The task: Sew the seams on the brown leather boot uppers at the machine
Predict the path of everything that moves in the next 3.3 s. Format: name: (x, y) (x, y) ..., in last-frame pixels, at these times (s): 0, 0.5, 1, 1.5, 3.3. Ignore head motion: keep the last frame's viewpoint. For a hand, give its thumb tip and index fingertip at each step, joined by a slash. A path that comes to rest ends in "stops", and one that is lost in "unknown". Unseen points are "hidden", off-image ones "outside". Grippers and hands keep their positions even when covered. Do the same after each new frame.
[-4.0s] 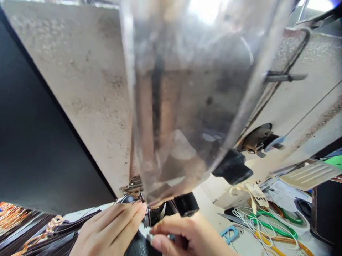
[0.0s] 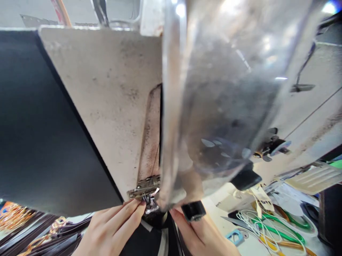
dark leather boot upper: (151, 239) (145, 241) (146, 241) outside outside
left hand: (127, 223)/(143, 208) (132, 210)/(141, 207) (123, 205)/(123, 200) unknown
right hand: (175, 205)/(174, 223) (182, 208)/(155, 201) (186, 227)/(167, 234) (158, 242)/(157, 245) (154, 237)/(154, 227)

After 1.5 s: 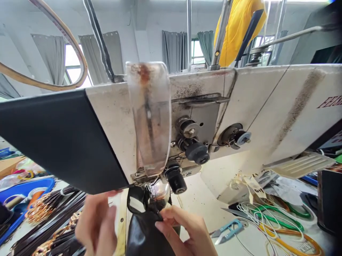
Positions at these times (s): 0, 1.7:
dark leather boot upper: (149, 230) (150, 240)
right hand: (160, 220)/(159, 223) (155, 212)/(154, 206)

